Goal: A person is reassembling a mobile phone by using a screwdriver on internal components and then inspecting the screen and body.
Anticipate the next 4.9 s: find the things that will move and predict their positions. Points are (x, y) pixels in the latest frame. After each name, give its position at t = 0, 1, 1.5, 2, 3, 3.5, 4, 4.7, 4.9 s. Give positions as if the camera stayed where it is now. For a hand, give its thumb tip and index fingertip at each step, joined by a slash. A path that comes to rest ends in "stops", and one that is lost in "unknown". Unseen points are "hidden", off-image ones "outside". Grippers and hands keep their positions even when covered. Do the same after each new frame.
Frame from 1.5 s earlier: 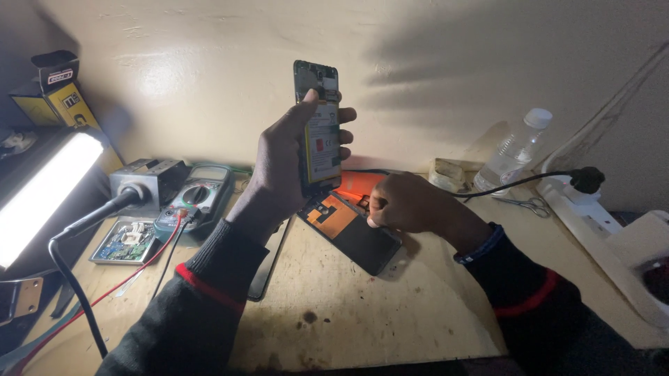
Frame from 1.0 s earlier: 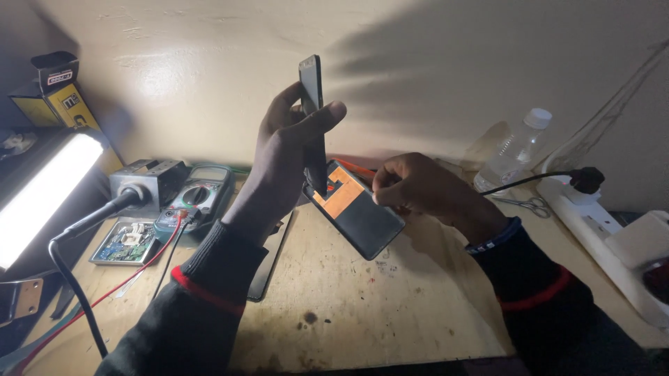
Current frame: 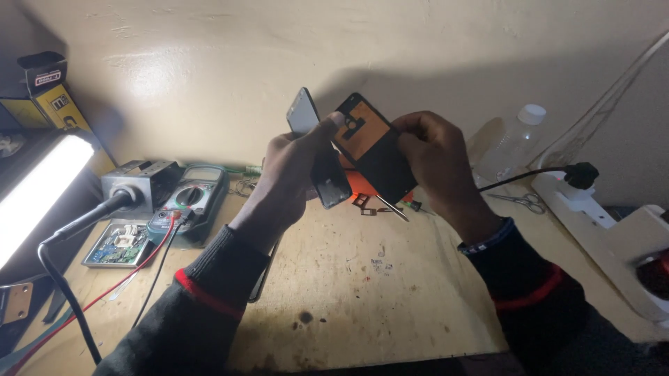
black smartphone body with screen: (319, 149) (332, 155) (328, 143) (330, 141) (330, 143) (341, 145) (345, 161) (342, 183) (345, 191)
black phone back cover with copper patch: (376, 148) (347, 155) (336, 143) hidden hidden hidden hidden hidden hidden
left hand: (349, 115)/(340, 141) (342, 122)/(343, 145) (321, 106)/(338, 127) (316, 102)/(340, 117) (323, 108)/(335, 116) (325, 120)/(324, 121) (329, 142)/(332, 129) (322, 129)/(326, 129) (335, 135)/(337, 138)
right hand: (399, 141)/(387, 127) (341, 156)/(335, 142) (341, 175)/(338, 138) (336, 182)/(338, 136) (332, 187)/(331, 122) (359, 197)/(341, 147) (363, 167)/(352, 154) (371, 143)/(363, 142) (378, 139)/(366, 143)

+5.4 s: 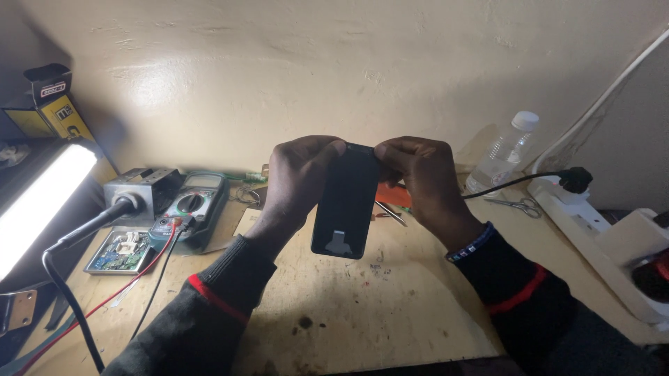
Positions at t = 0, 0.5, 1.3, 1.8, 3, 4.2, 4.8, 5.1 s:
black smartphone body with screen: (346, 201) (353, 171) (362, 175) (358, 166) (364, 181) (373, 186) (361, 167) (363, 176)
left hand: (339, 141)/(343, 144) (351, 149)/(347, 148) (354, 172)/(356, 162) (347, 147)/(342, 140) (352, 151)/(358, 142) (361, 152)/(365, 143) (351, 155)/(355, 149) (349, 155)/(362, 153)
right hand: (378, 151)/(369, 153) (392, 137)/(381, 135) (378, 147)/(373, 143) (373, 147)/(369, 141) (369, 151)/(358, 142) (380, 141)/(370, 140) (375, 145)/(378, 127) (370, 152)/(366, 150)

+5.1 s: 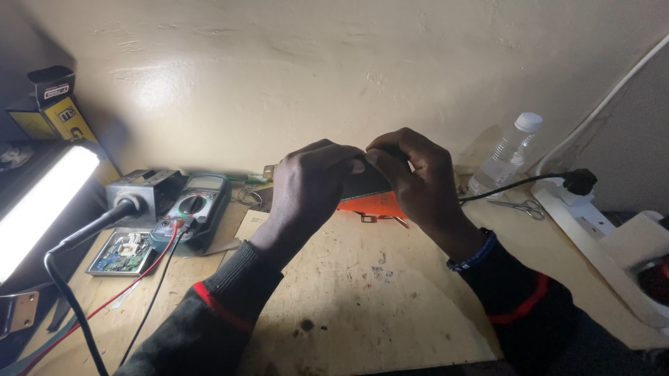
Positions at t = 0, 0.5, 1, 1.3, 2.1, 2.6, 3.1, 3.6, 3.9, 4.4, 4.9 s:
black smartphone body with screen: (364, 178) (367, 161) (359, 165) (363, 164) (315, 186) (318, 196) (321, 198) (333, 229) (327, 232) (322, 220) (325, 204)
small black SIM tray: hidden hidden hidden hidden hidden (361, 206) hidden hidden hidden (353, 230) (357, 206)
left hand: (350, 156)/(362, 154) (341, 143)/(344, 138) (334, 141)/(341, 143) (343, 140)/(347, 133) (306, 123)/(312, 124) (317, 129)/(326, 132) (319, 128)/(326, 131) (344, 146)/(352, 155) (344, 150)/(352, 158) (333, 136)/(338, 147) (321, 128)/(331, 139)
right hand: (371, 154)/(367, 151) (393, 136)/(386, 135) (372, 153)/(368, 147) (382, 148)/(376, 145) (368, 210)/(366, 207) (371, 194)/(371, 191) (359, 208)/(364, 212) (360, 216)/(367, 224) (358, 224)/(363, 225) (358, 213)/(354, 212) (353, 242)/(357, 235)

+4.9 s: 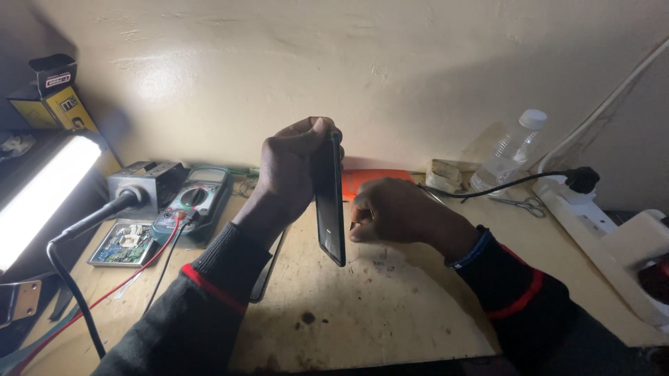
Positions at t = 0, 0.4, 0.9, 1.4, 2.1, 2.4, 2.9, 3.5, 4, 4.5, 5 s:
black smartphone body with screen: (329, 198) (335, 194) (344, 191) (346, 191) (347, 191) (348, 191) (349, 192) (351, 191) (351, 199) (331, 194) (352, 210)
small black SIM tray: (361, 202) (366, 179) (373, 147) (373, 147) (373, 148) (371, 150) (372, 150) hidden hidden hidden hidden
left hand: (326, 122)/(337, 133) (332, 129)/(342, 137) (342, 127)/(346, 135) (341, 125)/(345, 134) (339, 125)/(344, 135) (341, 124)/(346, 134) (342, 127)/(345, 134) (341, 125)/(347, 132) (358, 136)/(362, 143) (357, 142)/(345, 131) (373, 181)/(351, 132)
right hand: (356, 237)/(360, 230) (366, 161)/(369, 172) (387, 139)/(372, 151) (387, 138)/(374, 151) (386, 139)/(371, 150) (383, 140)/(370, 152) (381, 140)/(364, 151) (377, 145)/(364, 154) (373, 159)/(379, 167) (371, 219)/(369, 214) (368, 193)/(373, 189)

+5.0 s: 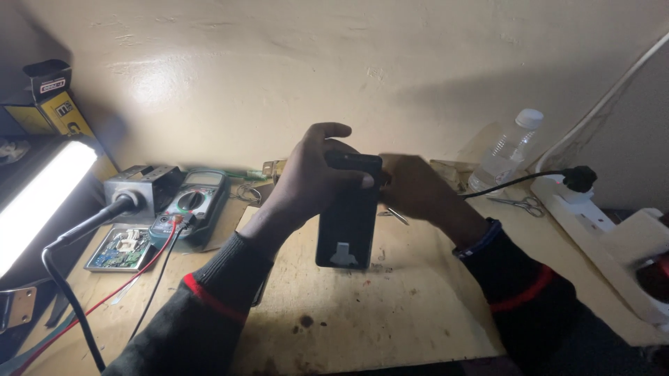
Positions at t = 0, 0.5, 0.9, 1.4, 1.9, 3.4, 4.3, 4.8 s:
black smartphone body with screen: (348, 211) (356, 232) (359, 188) (311, 150) (326, 168) (320, 169) (325, 170) (327, 170)
left hand: (369, 182)/(347, 133) (386, 202)/(330, 129) (351, 210)/(358, 178) (321, 114)/(309, 121) (347, 131)/(339, 151) (335, 126)/(327, 155) (343, 127)/(334, 156) (351, 126)/(338, 156)
right hand: (365, 194)/(370, 190) (356, 165)/(348, 166) (381, 146)/(378, 133) (347, 196)/(345, 187) (370, 194)/(362, 184) (357, 200)/(344, 186) (361, 201)/(352, 189) (358, 200)/(353, 191)

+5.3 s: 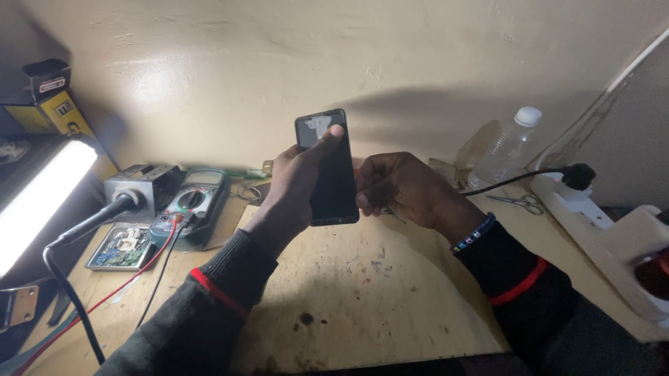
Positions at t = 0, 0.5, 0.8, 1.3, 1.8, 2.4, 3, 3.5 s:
black smartphone body with screen: (328, 167) (331, 167) (341, 164) (363, 225) (353, 226) (355, 264) stops
left hand: (350, 123)/(340, 151) (335, 126)/(330, 141) (318, 112)/(315, 125) (353, 183)/(358, 184) (351, 191)/(351, 175) (332, 212)/(329, 207) (333, 127)/(318, 161) (285, 100)/(325, 176)
right hand: (354, 197)/(354, 188) (350, 184)/(346, 165) (362, 166)/(355, 152) (364, 171)/(363, 164) (367, 176)/(355, 170) (352, 204)/(338, 204) (372, 134)/(372, 205) (438, 112)/(418, 191)

